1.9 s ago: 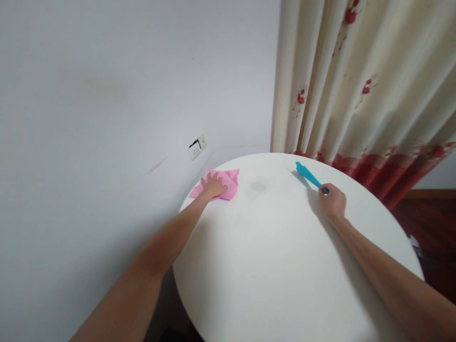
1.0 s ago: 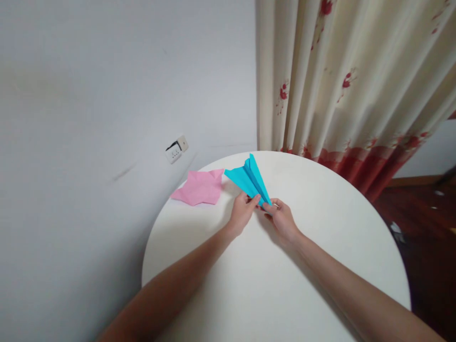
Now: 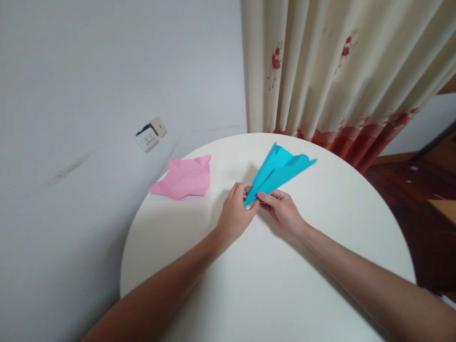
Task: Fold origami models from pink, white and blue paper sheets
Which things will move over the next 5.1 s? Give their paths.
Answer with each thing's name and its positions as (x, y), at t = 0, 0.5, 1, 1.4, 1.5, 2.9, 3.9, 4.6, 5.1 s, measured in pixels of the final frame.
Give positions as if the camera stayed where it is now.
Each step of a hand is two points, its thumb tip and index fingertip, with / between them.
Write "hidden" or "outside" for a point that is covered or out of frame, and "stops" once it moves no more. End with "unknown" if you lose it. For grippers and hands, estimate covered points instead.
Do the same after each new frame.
blue paper sheet: (278, 169) (281, 169) (283, 168) (280, 169) (281, 168) (271, 170) (270, 171) (263, 173) (260, 177)
left hand: (258, 199)/(255, 188) (257, 197)/(259, 188) (259, 201)/(263, 188) (257, 200)/(263, 185) (257, 199)/(263, 185) (247, 187)/(244, 177) (245, 185)/(250, 188) (241, 184)/(244, 192) (236, 183)/(241, 185)
right hand: (259, 192)/(260, 196) (260, 194)/(257, 194) (265, 188)/(264, 191) (259, 192)/(259, 194) (260, 191)/(258, 194) (259, 193)/(261, 205) (260, 191)/(263, 206) (264, 192)/(263, 186) (261, 204)/(256, 194)

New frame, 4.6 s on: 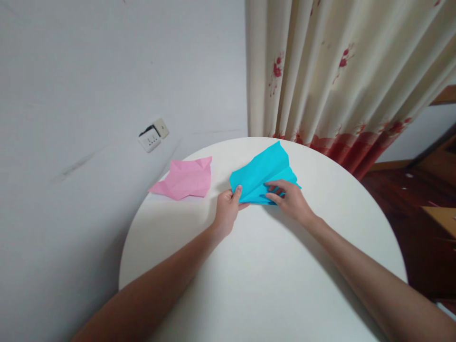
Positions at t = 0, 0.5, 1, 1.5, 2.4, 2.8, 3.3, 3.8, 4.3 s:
blue paper sheet: (264, 176) (261, 179) (268, 185) (261, 195) (268, 221) (256, 250) (258, 227) (257, 216) (257, 218)
left hand: (243, 185)/(245, 194) (237, 184)/(242, 187) (233, 182)/(231, 173) (229, 176)/(228, 189) (241, 197)/(241, 192) (250, 204)/(237, 213) (239, 195)/(237, 198) (233, 183)/(234, 182) (229, 190)/(234, 188)
right hand: (266, 194)/(264, 188) (262, 206)/(257, 195) (283, 184)/(282, 197) (293, 171)/(288, 181) (280, 181)/(283, 192) (261, 198)/(272, 211) (273, 187)/(280, 201) (277, 184)/(278, 193) (283, 188)/(279, 185)

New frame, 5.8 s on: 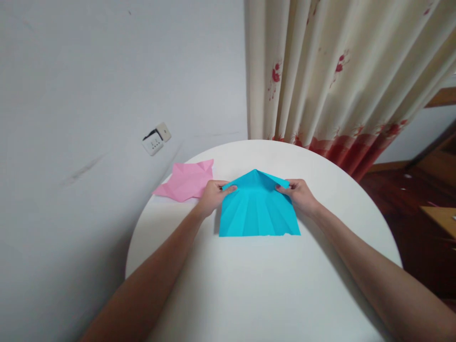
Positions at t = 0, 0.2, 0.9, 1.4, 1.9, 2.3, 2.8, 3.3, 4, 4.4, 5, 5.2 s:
blue paper sheet: (257, 204) (258, 199) (258, 204) (260, 194) (257, 215) (260, 217) (255, 238) (254, 241) (252, 240) (257, 230) (254, 214) (254, 215)
left hand: (238, 188)/(237, 190) (239, 190)/(240, 185) (242, 194)/(237, 199) (240, 197)/(240, 196) (237, 183)/(238, 187) (239, 186)/(240, 189) (245, 200)/(245, 197) (248, 201)/(249, 202) (246, 201)/(248, 197) (247, 197)/(248, 193) (233, 180)/(233, 187) (231, 179)/(231, 187)
right hand: (275, 188)/(277, 191) (278, 185)/(280, 189) (277, 193)/(279, 194) (276, 187)/(279, 189) (277, 180)/(281, 190) (277, 180)/(280, 188) (267, 194)/(269, 198) (267, 199)/(263, 200) (266, 201)/(260, 200) (271, 194)/(266, 194) (273, 181)/(274, 187) (275, 179)/(274, 186)

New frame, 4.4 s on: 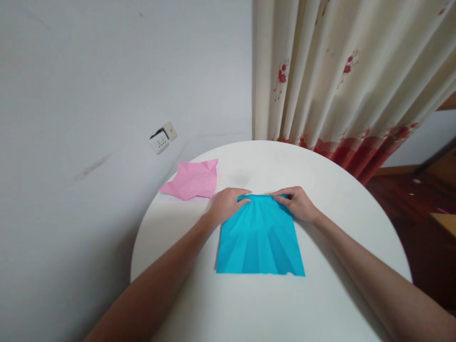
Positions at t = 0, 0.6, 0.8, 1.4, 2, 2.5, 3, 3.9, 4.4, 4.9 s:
blue paper sheet: (259, 234) (256, 218) (257, 218) (264, 211) (264, 212) (263, 210) (262, 211) (194, 189) (187, 186) (189, 183)
left hand: (249, 199)/(251, 196) (236, 182)/(236, 189) (234, 181)/(234, 189) (242, 186)/(241, 179) (242, 188)/(239, 178) (241, 188)/(238, 182) (240, 186)/(239, 180) (211, 173)/(209, 167) (213, 174)/(208, 167) (246, 192)/(243, 179)
right hand: (274, 198)/(269, 197) (277, 185)/(277, 190) (278, 182)/(277, 189) (281, 183)/(278, 176) (281, 186)/(280, 176) (280, 186)/(280, 183) (280, 184)/(280, 180) (275, 185)/(273, 189) (274, 188)/(272, 194) (273, 192)/(268, 193)

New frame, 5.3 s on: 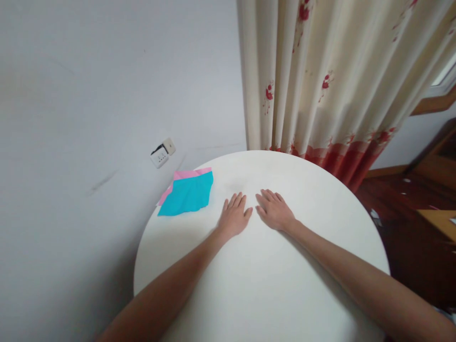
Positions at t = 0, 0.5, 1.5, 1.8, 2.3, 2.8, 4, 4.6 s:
blue paper sheet: (187, 194) (187, 194) (187, 194) (187, 194) (197, 187) (243, 179) (255, 228) (255, 227)
left hand: (251, 208)/(246, 196) (250, 209)/(247, 197) (231, 200)/(231, 187) (209, 199)/(206, 186) (208, 196)/(216, 176) (220, 194)/(214, 176) (254, 227)/(252, 208) (251, 214)/(250, 199)
right hand: (259, 207)/(257, 195) (254, 208)/(255, 194) (256, 210)/(254, 198) (257, 210)/(254, 199) (257, 210)/(254, 199) (273, 180)/(273, 174) (255, 216)/(250, 202) (254, 209)/(251, 197)

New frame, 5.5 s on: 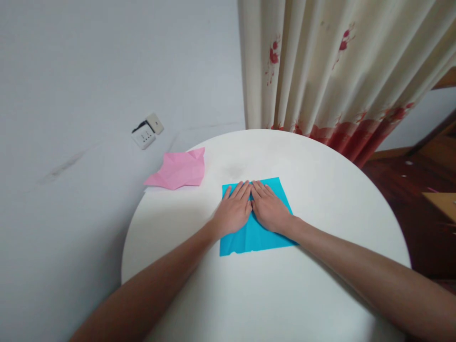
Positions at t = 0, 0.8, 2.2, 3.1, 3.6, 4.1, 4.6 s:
blue paper sheet: (254, 216) (256, 216) (259, 215) (268, 212) (261, 216) (249, 215) (250, 219)
left hand: (250, 203)/(253, 187) (248, 197)/(244, 182) (259, 211)/(256, 190) (257, 208)/(254, 190) (250, 203)/(236, 174) (225, 186)/(228, 174) (242, 196)/(248, 186)
right hand: (253, 202)/(250, 186) (252, 200)/(251, 184) (278, 178)/(284, 176) (279, 167)/(273, 178) (279, 165)/(265, 182) (246, 216)/(239, 214) (249, 221)/(242, 219)

